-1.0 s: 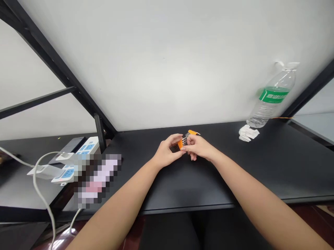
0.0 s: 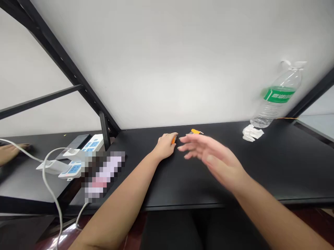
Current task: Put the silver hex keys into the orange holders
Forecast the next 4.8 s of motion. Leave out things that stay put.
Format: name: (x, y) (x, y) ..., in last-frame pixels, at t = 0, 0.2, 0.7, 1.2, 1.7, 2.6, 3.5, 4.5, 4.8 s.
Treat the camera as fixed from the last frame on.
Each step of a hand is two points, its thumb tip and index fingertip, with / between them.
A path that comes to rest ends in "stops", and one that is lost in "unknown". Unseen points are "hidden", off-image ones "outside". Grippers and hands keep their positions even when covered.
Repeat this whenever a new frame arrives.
orange hex key holder: (195, 131) (195, 131) (183, 143) (181, 141) (183, 142) (185, 142) stops
large silver hex key: hidden hidden (188, 144) (195, 142) (194, 147) stops
left hand: (174, 144)/(178, 135) (173, 143)/(177, 133) (184, 147)/(185, 137) (183, 146)/(183, 135) (184, 146)/(184, 136) (186, 146)/(187, 134) (187, 148)/(188, 135) stops
right hand: (193, 144)/(187, 136) (200, 135)/(198, 129) (189, 147)/(186, 146) (196, 144)/(194, 142) (199, 139)/(195, 138) (191, 143)/(189, 142) stops

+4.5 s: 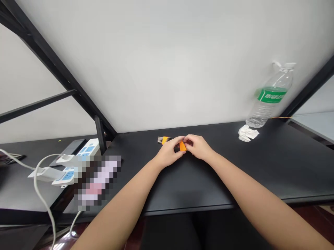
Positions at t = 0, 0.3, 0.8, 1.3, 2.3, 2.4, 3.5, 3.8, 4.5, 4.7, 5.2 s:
orange hex key holder: (182, 147) (182, 146) (182, 148) (177, 145) (178, 147) (178, 145) (176, 144) (176, 144) (175, 144) (175, 145) (179, 146)
left hand: (184, 151)/(186, 138) (184, 151)/(185, 138) (183, 153)/(186, 138) (178, 151)/(180, 138) (179, 151)/(182, 138) (179, 150)/(181, 137) (177, 148)/(179, 135) (177, 149)/(179, 136) (176, 149)/(179, 137) (177, 150)/(180, 138) (180, 151)/(183, 139)
right hand: (187, 145)/(185, 145) (189, 144)/(185, 144) (187, 146)/(186, 148) (198, 143)/(195, 143) (196, 143)/(193, 143) (197, 145)/(194, 146) (191, 150)/(189, 150) (192, 147)/(190, 148) (192, 145)/(189, 147) (191, 146)/(189, 148) (188, 147)/(185, 145)

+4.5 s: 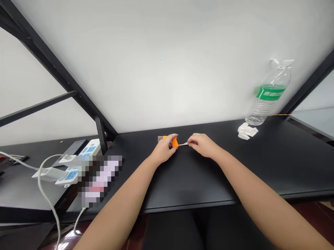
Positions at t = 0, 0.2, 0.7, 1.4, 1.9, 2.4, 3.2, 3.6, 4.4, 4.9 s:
large silver hex key: (183, 144) (184, 146) (185, 149) (183, 149) (183, 151) stops
left hand: (176, 147)/(179, 136) (177, 148)/(180, 136) (180, 150)/(183, 137) (178, 151)/(182, 138) (179, 152)/(182, 138) stops
right hand: (191, 143)/(188, 146) (191, 144)/(189, 146) (188, 145)/(185, 143) (192, 145)/(190, 147) (193, 144)/(190, 147) (192, 144)/(188, 144) (197, 144)/(196, 146) (199, 144)/(197, 147) (190, 146)/(188, 149) (189, 146)/(187, 150)

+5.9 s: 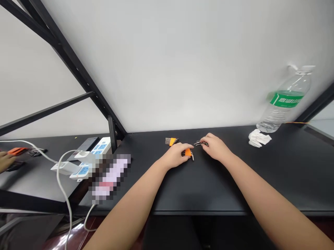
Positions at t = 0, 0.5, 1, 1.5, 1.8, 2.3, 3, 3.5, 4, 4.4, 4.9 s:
silver hex key: (198, 144) (202, 154) (195, 151) (194, 150) (196, 150) hidden hidden hidden hidden hidden hidden
silver hex key: hidden hidden hidden hidden hidden (197, 144) (199, 147) (194, 151) stops
left hand: (189, 157)/(194, 148) (189, 157)/(195, 145) (190, 158)/(194, 140) (190, 158)/(195, 140) (189, 158)/(194, 141) (190, 158)/(196, 147) (190, 159)/(194, 143) stops
right hand: (203, 145)/(199, 144) (207, 154)/(206, 154) (199, 150)/(198, 154) (200, 149)/(194, 150) (202, 151)/(199, 151) (201, 147)/(198, 146) (206, 146)/(203, 148) (202, 152)/(201, 155) (199, 149)/(197, 153) (195, 150)/(191, 152) (194, 150)/(193, 152)

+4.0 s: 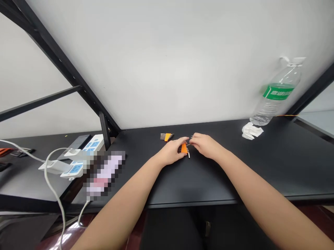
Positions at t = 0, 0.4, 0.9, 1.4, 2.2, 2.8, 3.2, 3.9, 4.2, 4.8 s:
thin silver hex key: hidden hidden hidden (193, 136) (188, 143) stops
right hand: (194, 143)/(191, 148) (189, 145)/(185, 147) (188, 145)/(187, 147) (197, 137)/(194, 136) (194, 143)/(192, 147) (192, 142)/(189, 146) (191, 142)/(189, 146) (195, 140)/(191, 144) stops

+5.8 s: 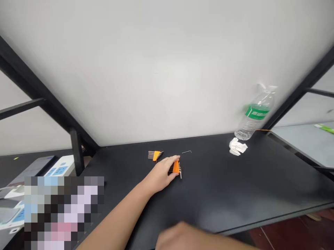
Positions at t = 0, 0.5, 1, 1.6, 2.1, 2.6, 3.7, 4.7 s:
smallest silver hex key: (187, 152) (187, 152) (187, 152) (190, 157) (180, 160) (180, 160) hidden hidden
left hand: (176, 172)/(180, 156) (176, 173)/(181, 158) (175, 173)/(179, 157) (171, 170)/(178, 157) (175, 171)/(178, 156) (175, 170)/(178, 157) (181, 176)/(181, 157) (176, 163)/(176, 153)

